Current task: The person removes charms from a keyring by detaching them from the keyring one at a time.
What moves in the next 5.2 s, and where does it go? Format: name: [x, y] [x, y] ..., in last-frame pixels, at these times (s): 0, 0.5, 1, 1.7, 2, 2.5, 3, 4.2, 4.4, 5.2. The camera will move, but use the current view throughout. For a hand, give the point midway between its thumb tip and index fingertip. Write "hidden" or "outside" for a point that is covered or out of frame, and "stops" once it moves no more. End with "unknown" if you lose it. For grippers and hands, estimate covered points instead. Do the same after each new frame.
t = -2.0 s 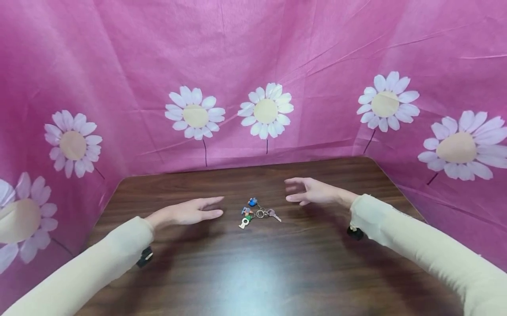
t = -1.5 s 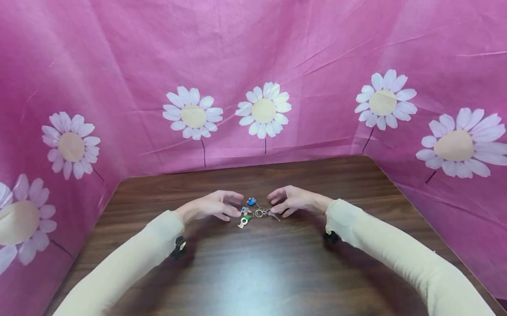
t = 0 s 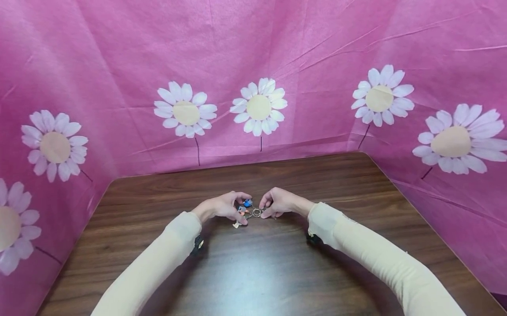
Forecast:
keyring with key and colorful charms: [251, 214] [250, 214] [251, 216] [247, 214] [244, 212] [242, 209] [240, 215] [244, 219] [244, 219] [248, 221]
blue figure charm: [248, 204] [247, 205] [245, 211] [244, 208] [238, 209] [235, 205] hidden [227, 214] stops
left hand: [254, 212] [252, 214] [252, 220] [252, 215] [245, 215] [242, 209] [244, 222] [246, 225] stops
right hand: [266, 216] [265, 217] [266, 215] [264, 204] [262, 202] [258, 201] [259, 213] [258, 218] stops

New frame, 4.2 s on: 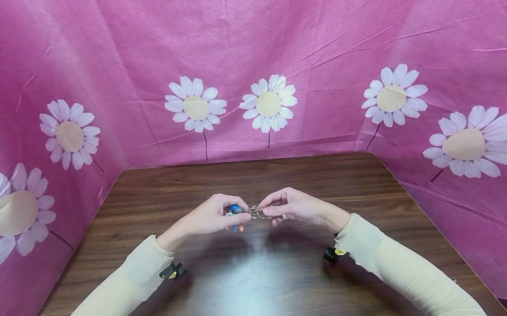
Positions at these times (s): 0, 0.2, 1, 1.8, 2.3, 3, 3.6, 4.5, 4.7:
keyring with key and colorful charms: [252, 214] [252, 214] [256, 216] [257, 215] [257, 219] [259, 223] [261, 222] stops
blue figure charm: [235, 209] [236, 210] [238, 210] [239, 211] [240, 211] [254, 220] [244, 230] [249, 220] [250, 220]
left hand: [254, 220] [254, 222] [256, 219] [257, 218] [260, 221] [257, 215] [262, 221] [263, 212] [264, 211]

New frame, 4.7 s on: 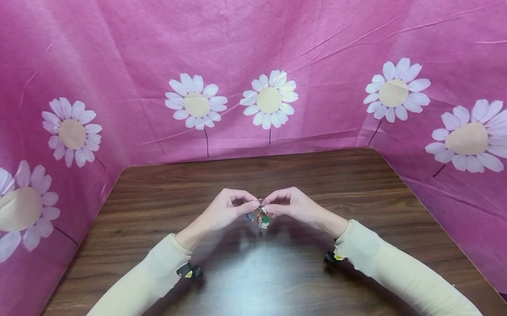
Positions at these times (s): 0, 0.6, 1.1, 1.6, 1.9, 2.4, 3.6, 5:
blue figure charm: [250, 216] [248, 216] [252, 213] [252, 217] [253, 216] [243, 227] [238, 208] hidden
left hand: [264, 208] [263, 208] [266, 204] [267, 208] [267, 208] [267, 219] [263, 216] [264, 202]

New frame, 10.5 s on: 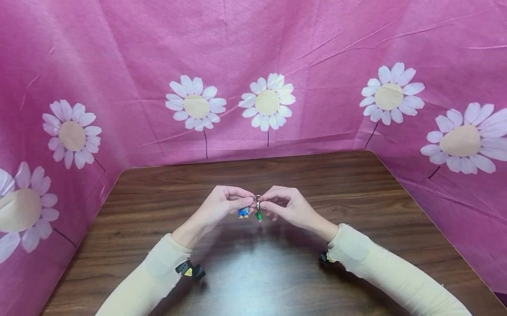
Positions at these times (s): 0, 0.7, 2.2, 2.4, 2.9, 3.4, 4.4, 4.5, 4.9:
keyring with key and colorful charms: [259, 209] [262, 207] [264, 209] [261, 209] [262, 207] [263, 215] [269, 215] [269, 215] [274, 216]
blue figure charm: [244, 212] [246, 215] [247, 213] [246, 212] [247, 215] [245, 219] [242, 217] [241, 216] [224, 219]
left hand: [259, 202] [262, 205] [263, 204] [262, 201] [263, 205] [261, 209] [258, 207] [254, 206] [237, 210]
right hand: [266, 206] [269, 204] [269, 204] [267, 204] [268, 198] [268, 203] [274, 201] [275, 201] [280, 203]

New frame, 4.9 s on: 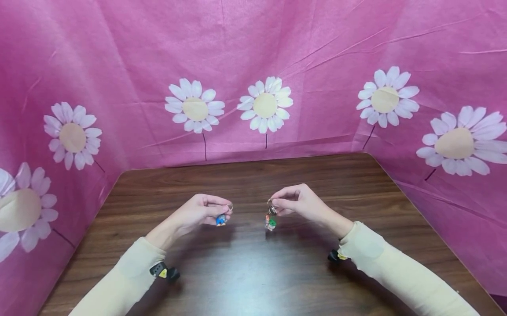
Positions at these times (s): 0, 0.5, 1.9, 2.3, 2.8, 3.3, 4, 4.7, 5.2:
keyring with key and colorful charms: [271, 217] [271, 213] [269, 214] [267, 215] [267, 214] [268, 212] [260, 208] [257, 209] [256, 210]
blue figure charm: [221, 219] [189, 219] [156, 213] stops
left hand: [234, 211] [198, 208] [161, 204] [158, 204] [161, 200] [190, 200] [254, 214] [260, 216] [254, 213]
right hand: [277, 204] [279, 202] [276, 201] [275, 201] [274, 200] [274, 199] [267, 196] [263, 197] [263, 197]

